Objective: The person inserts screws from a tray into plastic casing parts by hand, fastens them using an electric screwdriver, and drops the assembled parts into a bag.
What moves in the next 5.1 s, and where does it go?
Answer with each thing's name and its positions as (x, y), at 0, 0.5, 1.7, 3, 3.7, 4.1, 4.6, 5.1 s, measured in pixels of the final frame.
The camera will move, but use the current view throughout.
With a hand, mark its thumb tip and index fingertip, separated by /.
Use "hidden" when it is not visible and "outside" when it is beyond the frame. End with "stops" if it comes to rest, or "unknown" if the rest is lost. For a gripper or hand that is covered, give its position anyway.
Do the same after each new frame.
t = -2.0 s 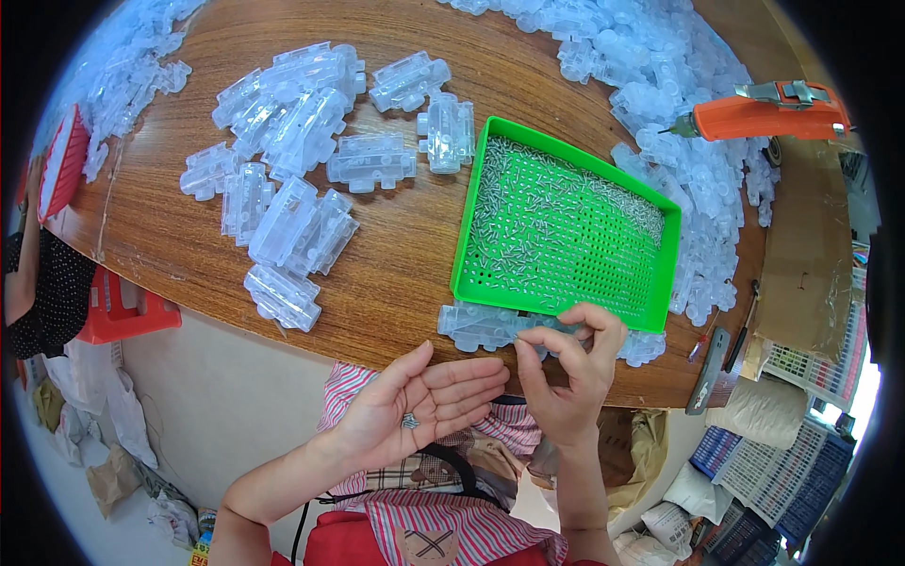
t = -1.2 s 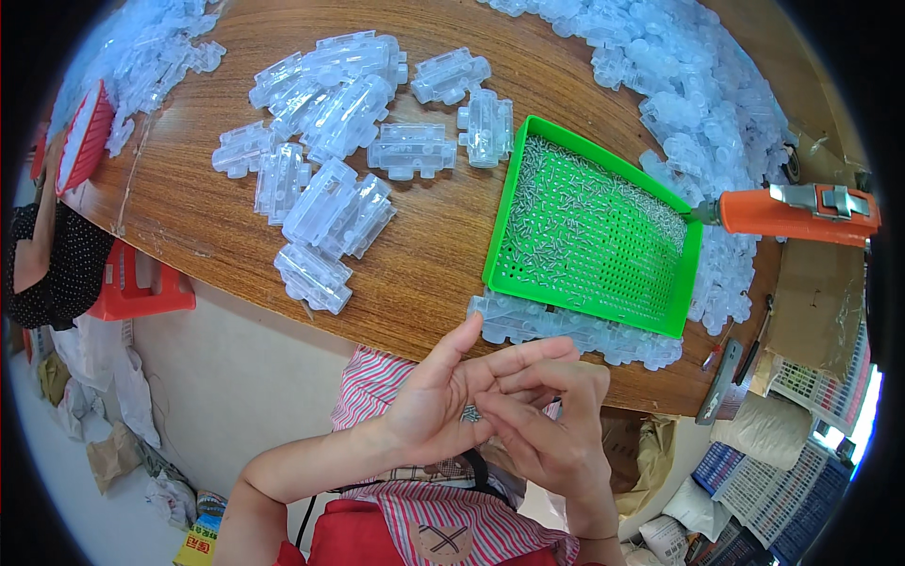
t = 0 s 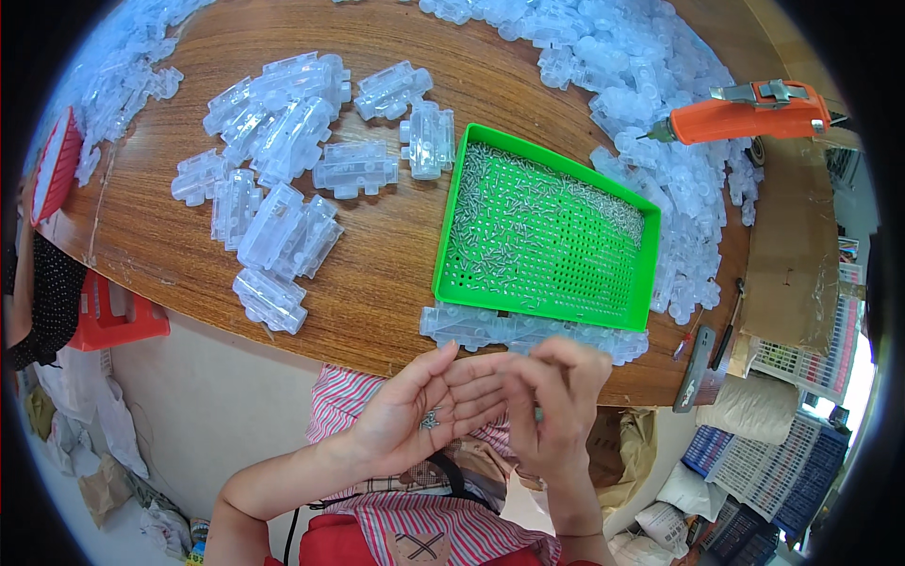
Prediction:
handful of small screws: (430, 420) hidden hidden (425, 416) hidden hidden hidden (480, 284)
left hand: (443, 340)/(508, 360) (458, 373)/(481, 381) (429, 356)/(466, 374) (402, 310)/(510, 335) (458, 371)/(482, 383) (404, 341)/(433, 380) (354, 334)/(384, 370) (458, 187)/(508, 188)
right hand: (504, 381)/(505, 368) (491, 389)/(494, 376) (485, 363)/(485, 349) (452, 418)/(441, 394) (485, 396)/(491, 382) (466, 347)/(468, 333) (463, 346)/(458, 326) (442, 433)/(461, 441)

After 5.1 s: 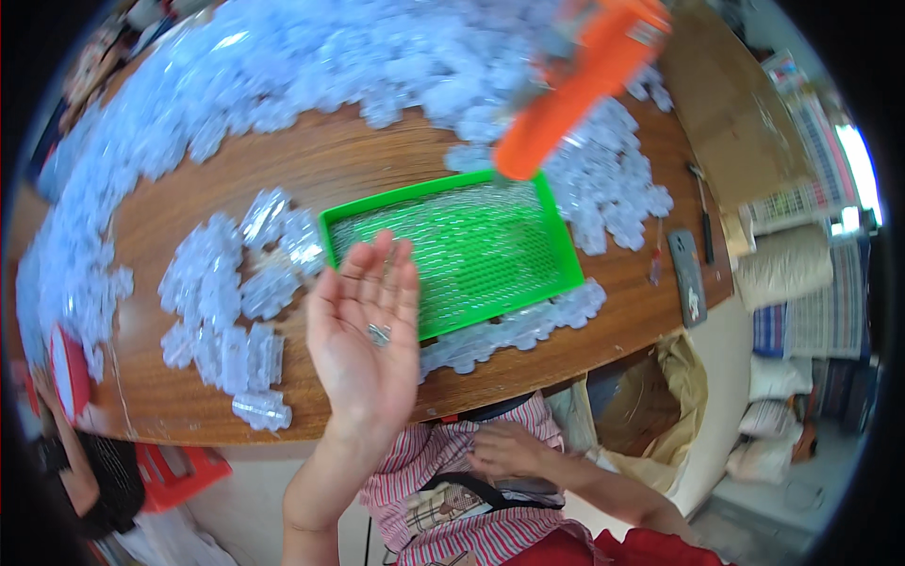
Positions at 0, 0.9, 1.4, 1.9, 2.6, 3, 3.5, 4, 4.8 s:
orange electric screwdriver: (580, 85) (580, 85) (580, 85) (580, 85) (548, 82) (511, 141) (541, 146) (569, 355) (538, 411)
clear plastic casing: (455, 351) (455, 351) (455, 351) (455, 351) (455, 351) (455, 351) (422, 359) (434, 373) (447, 375)
left hand: (323, 273)/(358, 250) (280, 527)/(341, 447) unknown
right hand: (467, 457)/(487, 456) (445, 452)/(463, 450) (435, 447)/(448, 444) (531, 423)/(545, 419) (483, 73)/(483, 45) (427, 152)/(423, 126) (616, 138)/(482, 74) (578, 437)/(440, 336) (495, 518)/(417, 407)

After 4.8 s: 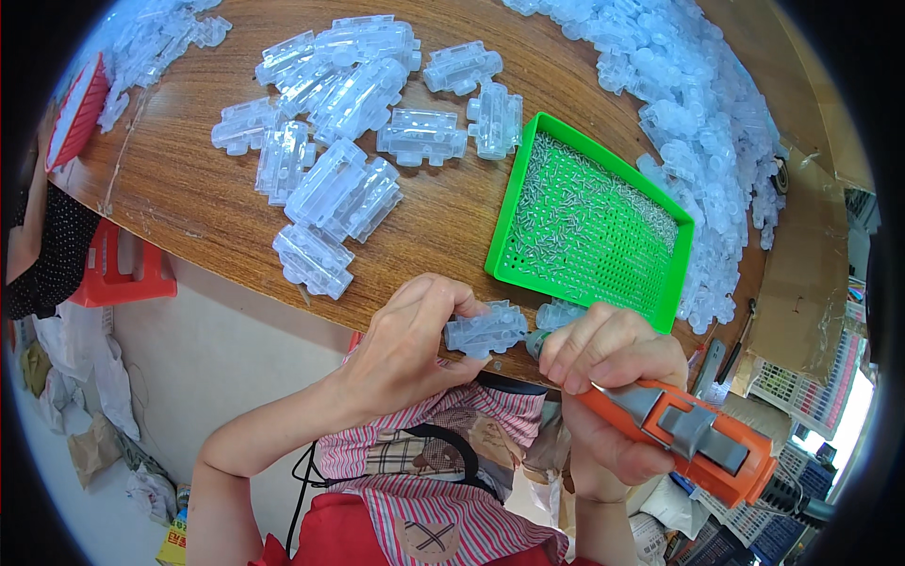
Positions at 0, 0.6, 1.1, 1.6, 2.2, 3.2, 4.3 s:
orange electric screwdriver: (667, 424) (664, 417) (640, 439) (617, 473) (627, 446) (587, 459) (788, 240)
clear plastic casing: (485, 330) (488, 330) (487, 331) (488, 331) (490, 329) (492, 329) (593, 363)
left hand: (471, 353)/(467, 306) (472, 352)/(471, 309) (476, 351)/(462, 311) (476, 350)/(469, 310) (479, 355)/(472, 304) (483, 359)/(476, 310) (553, 396)/(562, 386)
right hand: (656, 506)/(601, 374) (664, 505)/(621, 372) (643, 533)/(584, 399) (592, 550)/(552, 411) (635, 543)/(562, 396) (560, 544)/(513, 378) (560, 386)/(604, 333)

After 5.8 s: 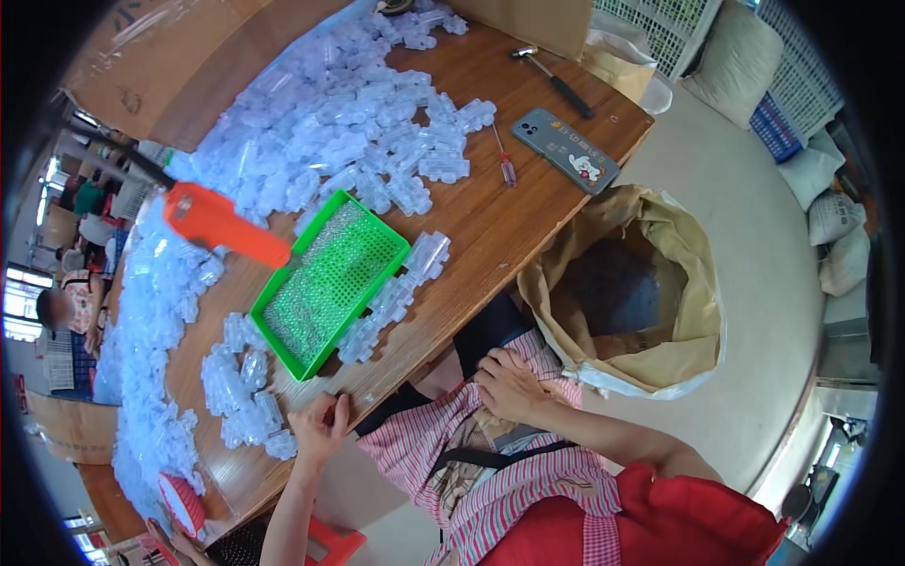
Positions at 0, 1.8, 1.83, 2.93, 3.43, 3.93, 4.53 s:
left hand: (339, 396)/(332, 413) (343, 399)/(333, 406) (345, 401)/(333, 406) (353, 398)/(345, 413) (353, 402)/(345, 415) (361, 405)/(351, 418) (359, 407)/(350, 423)
right hand: (480, 389)/(479, 377) (452, 411)/(457, 400) (452, 414)/(459, 402) (504, 268)/(509, 301) (509, 271)/(516, 305) (523, 270)/(531, 307) (530, 272)/(543, 312)

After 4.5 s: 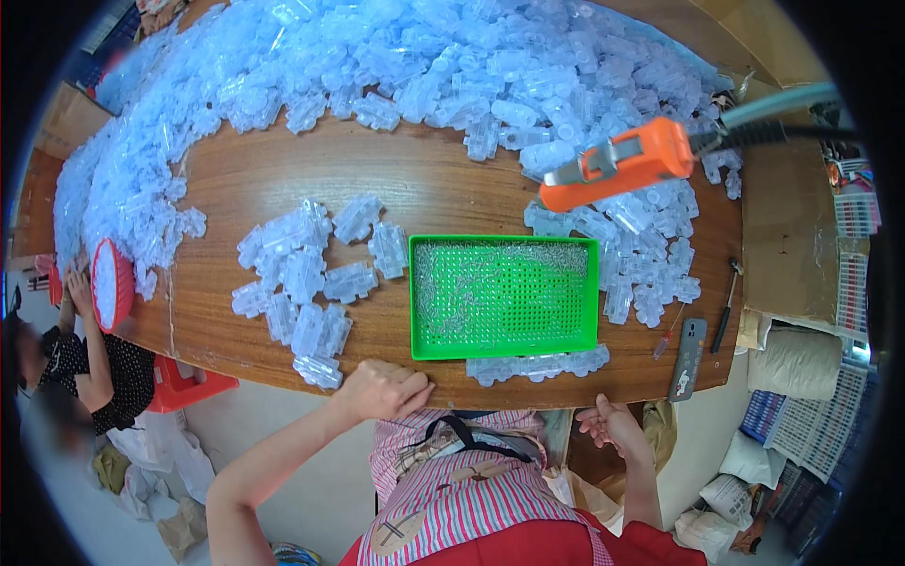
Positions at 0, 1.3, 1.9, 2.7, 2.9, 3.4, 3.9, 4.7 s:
orange electric screwdriver: (618, 166) (618, 166) (618, 166) (617, 149) (611, 190) (605, 335) (594, 395) (576, 409)
clear plastic casing: (491, 369) (495, 368) (470, 379) (442, 402) (438, 405) (441, 431) (450, 419) (462, 420)
left hand: (428, 389)/(408, 393) (442, 386)/(431, 371) (466, 390)/(462, 358) (445, 414)/(437, 370) (444, 417)/(433, 372) (463, 442)/(435, 404) (477, 430)/(467, 407) (456, 401)/(477, 404)
right hand: (599, 395)/(579, 420) (501, 381)/(516, 357) (479, 385)/(487, 360) (624, 169)/(629, 132) (584, 228)/(591, 192) (555, 419)/(514, 355) (524, 477)/(489, 412) (516, 486)/(472, 420)

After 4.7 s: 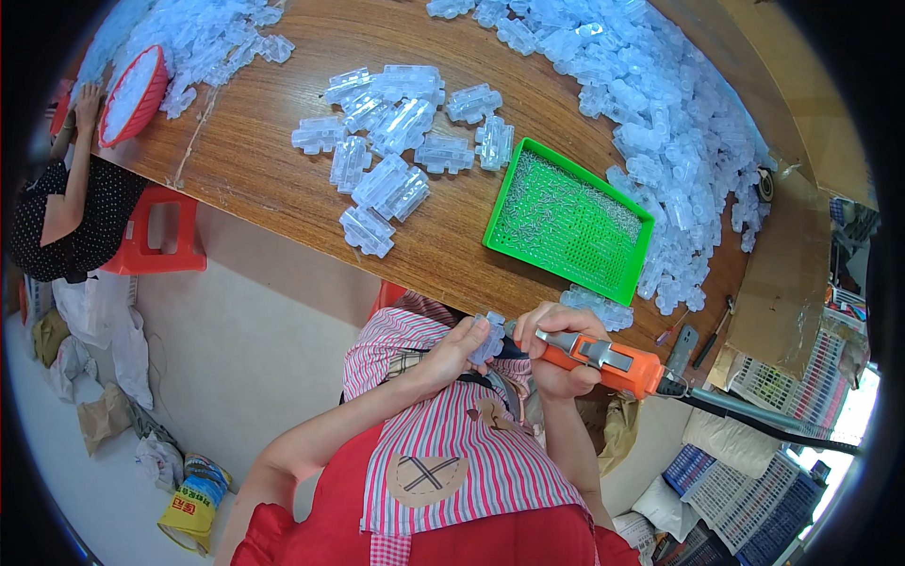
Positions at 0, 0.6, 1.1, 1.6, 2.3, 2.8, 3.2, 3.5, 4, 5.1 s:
orange electric screwdriver: (597, 359) (581, 375) (584, 361) (599, 365) (579, 373) (600, 359) (605, 370) (598, 363) (584, 386) (668, 357)
clear plastic casing: (486, 340) (489, 339) (490, 337) (487, 330) (485, 327) (489, 331) (479, 324) (480, 326) (482, 329) (470, 261)
left hand: (481, 320)/(495, 332) (483, 320)/(493, 335) (484, 319)/(496, 334) (486, 331)/(478, 323) (490, 334)/(477, 324) (490, 335)/(476, 327) (482, 332)/(469, 319) (484, 334)/(470, 321) (485, 338)/(471, 326) (549, 314)/(563, 290)
right hand: (594, 387)/(544, 318) (556, 401)/(526, 332) (561, 395)/(526, 319) (596, 397)/(547, 323) (554, 391)/(522, 328) (589, 388)/(544, 317) (603, 402)/(555, 327) (596, 391)/(547, 320) (548, 401)/(527, 330) (695, 366)/(678, 327)

